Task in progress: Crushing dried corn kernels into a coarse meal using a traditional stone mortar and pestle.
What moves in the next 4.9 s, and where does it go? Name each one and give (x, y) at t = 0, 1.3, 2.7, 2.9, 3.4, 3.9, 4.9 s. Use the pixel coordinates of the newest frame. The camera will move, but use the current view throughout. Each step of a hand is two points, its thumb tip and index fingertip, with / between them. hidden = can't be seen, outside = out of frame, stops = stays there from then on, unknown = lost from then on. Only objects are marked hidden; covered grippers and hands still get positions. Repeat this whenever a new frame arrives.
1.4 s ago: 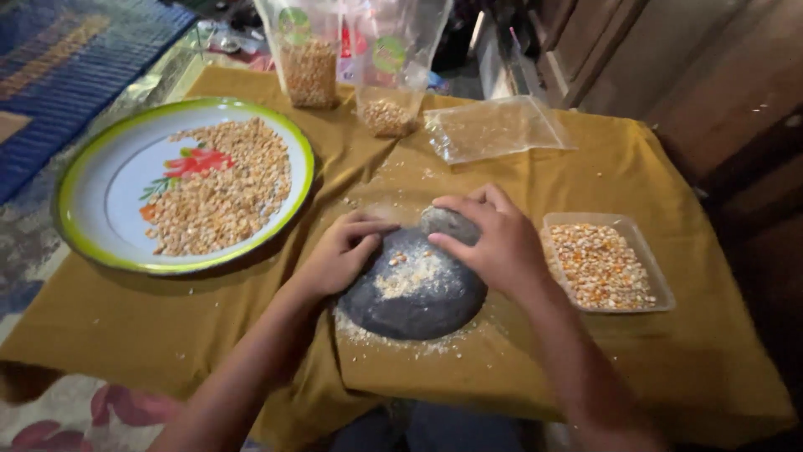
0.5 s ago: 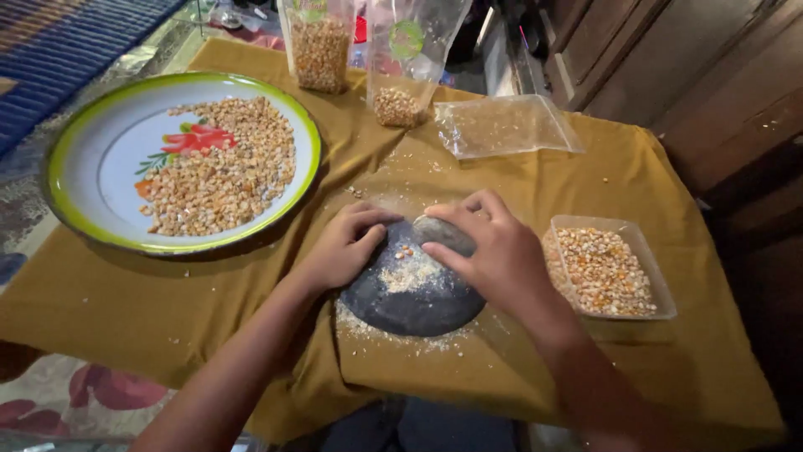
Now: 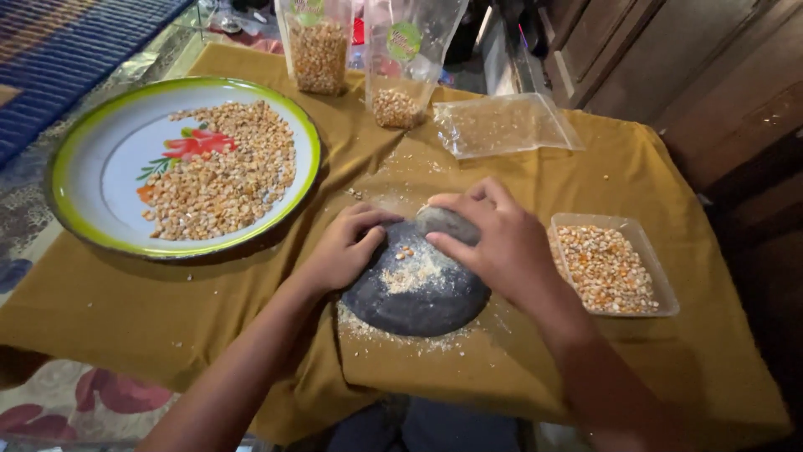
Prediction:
small grey oval pestle stone: (448, 226) (449, 232) (444, 231) (435, 236) (444, 230) (435, 233) (436, 234)
left hand: (382, 231)/(402, 220) (414, 268)/(411, 260) (435, 295)/(435, 272) stops

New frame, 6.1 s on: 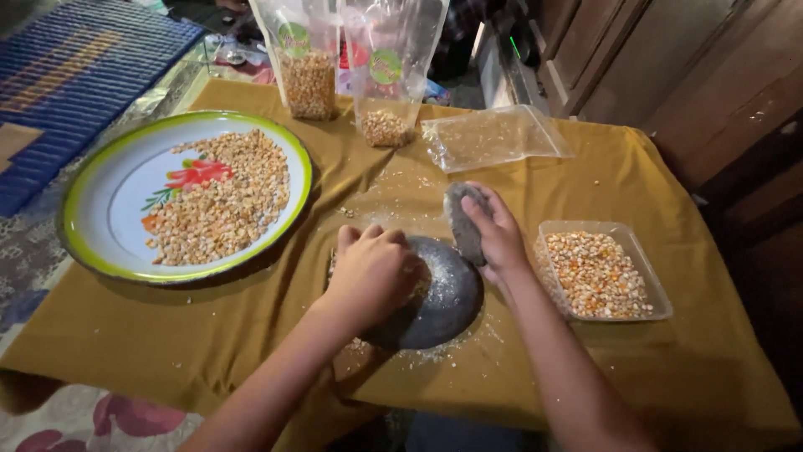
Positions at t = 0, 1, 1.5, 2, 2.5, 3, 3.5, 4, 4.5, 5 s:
small grey oval pestle stone: (464, 222) (468, 224) (467, 224) (467, 224) (466, 225) (420, 241) (410, 240) (418, 231) (411, 239) (425, 221)
left hand: (414, 275)/(412, 273) (315, 230)/(313, 224) (205, 213)/(212, 220) (398, 285)/(398, 272) (408, 260)/(412, 257) (361, 257)/(388, 236) stops
right hand: (462, 200)/(466, 186) (471, 198)/(473, 191) (471, 202)/(467, 193) (470, 199)/(471, 191) (469, 199)/(470, 192) (409, 258)/(405, 220) (401, 252)/(398, 221) (407, 253)/(404, 210) (401, 254)/(398, 220) (410, 242)/(411, 197)

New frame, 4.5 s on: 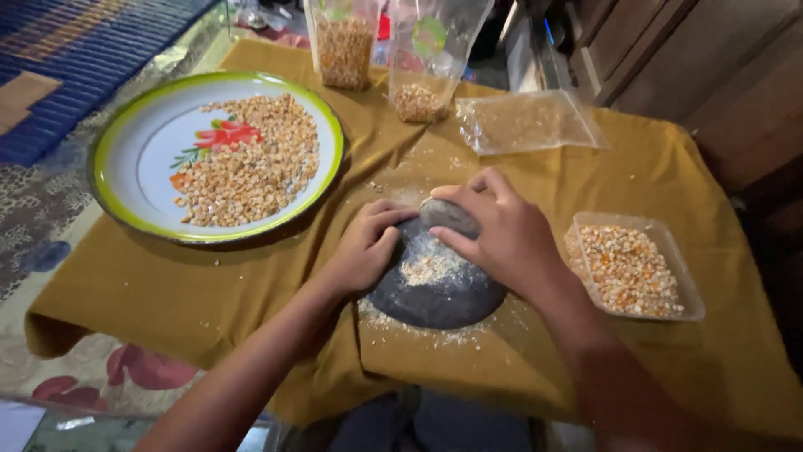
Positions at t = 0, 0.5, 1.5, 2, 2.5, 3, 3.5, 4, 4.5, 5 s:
small grey oval pestle stone: (449, 218) (467, 201) (502, 209) (502, 209) (502, 209) (501, 209) (476, 226) (458, 232) (453, 231) (451, 237)
left hand: (392, 231)/(421, 213) (395, 232)/(421, 214) (434, 249)/(434, 243) (246, 197)/(248, 188) (417, 261)/(416, 259) (445, 255)/(441, 250) (411, 251)/(427, 218) (404, 251)/(420, 219) (403, 252)/(411, 216) (398, 255)/(409, 217)
right hand: (438, 233)/(438, 198) (450, 222)/(455, 175) (512, 182)/(503, 176) (510, 181)/(504, 175) (510, 182)/(502, 175) (509, 183)/(501, 178) (460, 246)/(460, 204) (447, 244)/(443, 213) (443, 245)/(438, 215) (443, 250)/(439, 220)

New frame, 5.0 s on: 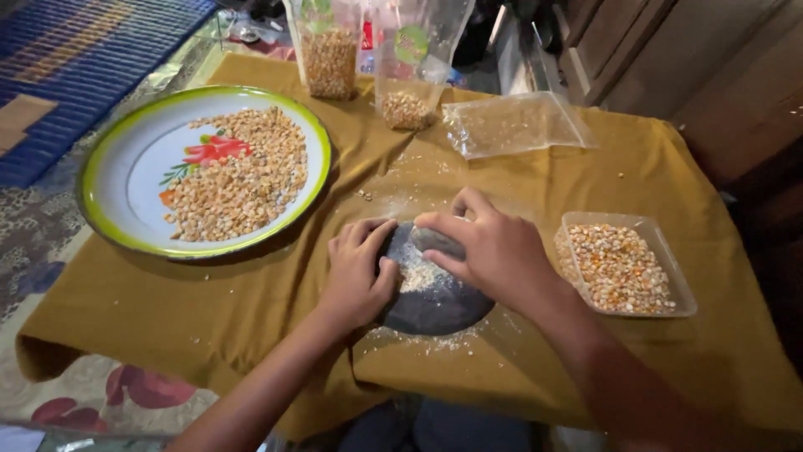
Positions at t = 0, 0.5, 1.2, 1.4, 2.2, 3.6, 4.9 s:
small grey oval pestle stone: (438, 242) (423, 245) (430, 229) (426, 242) (421, 236) (482, 206) (484, 206)
left hand: (387, 262)/(397, 224) (385, 263)/(398, 225) (386, 263)/(391, 223) (385, 263)/(392, 223) (386, 266)/(378, 215) (423, 260)/(421, 249) (245, 197)/(234, 199)
right hand: (430, 255)/(425, 226) (418, 262)/(409, 232) (421, 243)/(416, 213) (420, 254)/(413, 226) (414, 246)/(412, 220) (492, 175)/(478, 171) (500, 178)/(478, 171)

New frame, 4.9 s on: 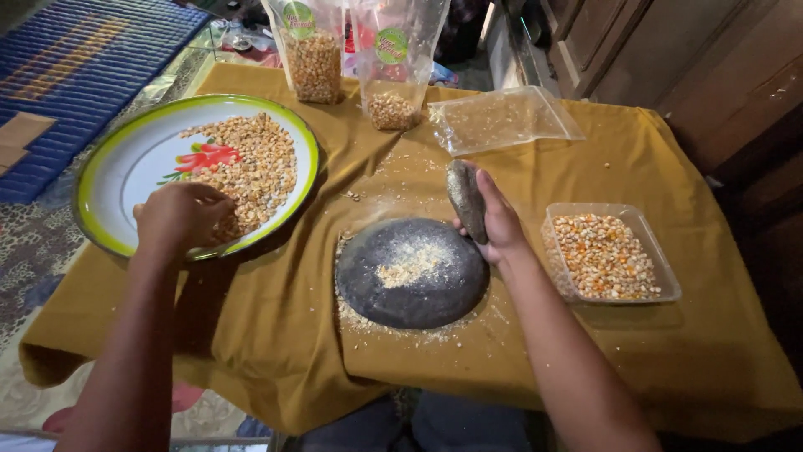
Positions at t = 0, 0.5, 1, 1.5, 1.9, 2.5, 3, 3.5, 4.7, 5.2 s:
left hand: (234, 202)/(224, 204) (420, 231)/(436, 208) (614, 258)/(612, 250) (628, 276)/(624, 285) (623, 270)/(622, 278) (619, 274)/(619, 270) (495, 238)/(502, 230) (429, 258)/(428, 259) (428, 265)/(429, 256) (418, 262)/(423, 250)

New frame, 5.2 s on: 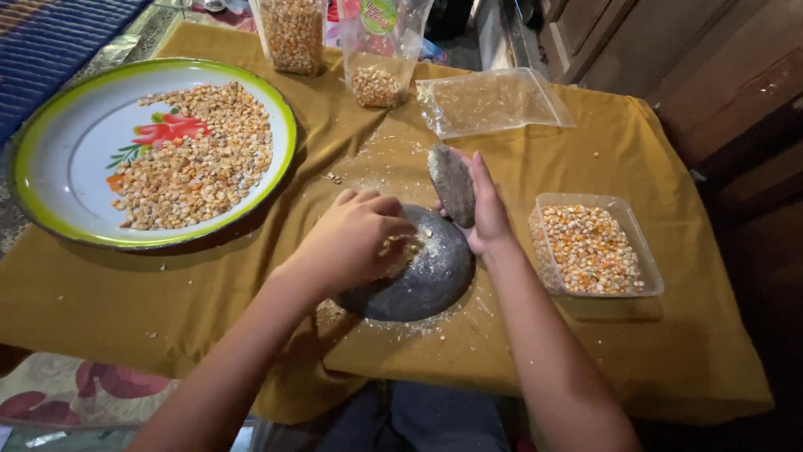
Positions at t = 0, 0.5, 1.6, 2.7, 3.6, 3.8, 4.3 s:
small grey oval pestle stone: (452, 186) (453, 187) (444, 214) (432, 211) (451, 182) (466, 181) (469, 186)
left hand: (403, 253)/(408, 240) (401, 253)/(398, 246) (402, 288)/(376, 208) (403, 287)/(375, 207) (405, 285)/(385, 207) (398, 244)/(404, 229) (420, 237)/(413, 230)
right hand: (476, 154)/(447, 151) (472, 156)/(449, 150) (433, 227)/(423, 194) (420, 228)/(417, 194) (433, 187)/(433, 143) (463, 156)/(467, 138) (480, 159)/(476, 147)

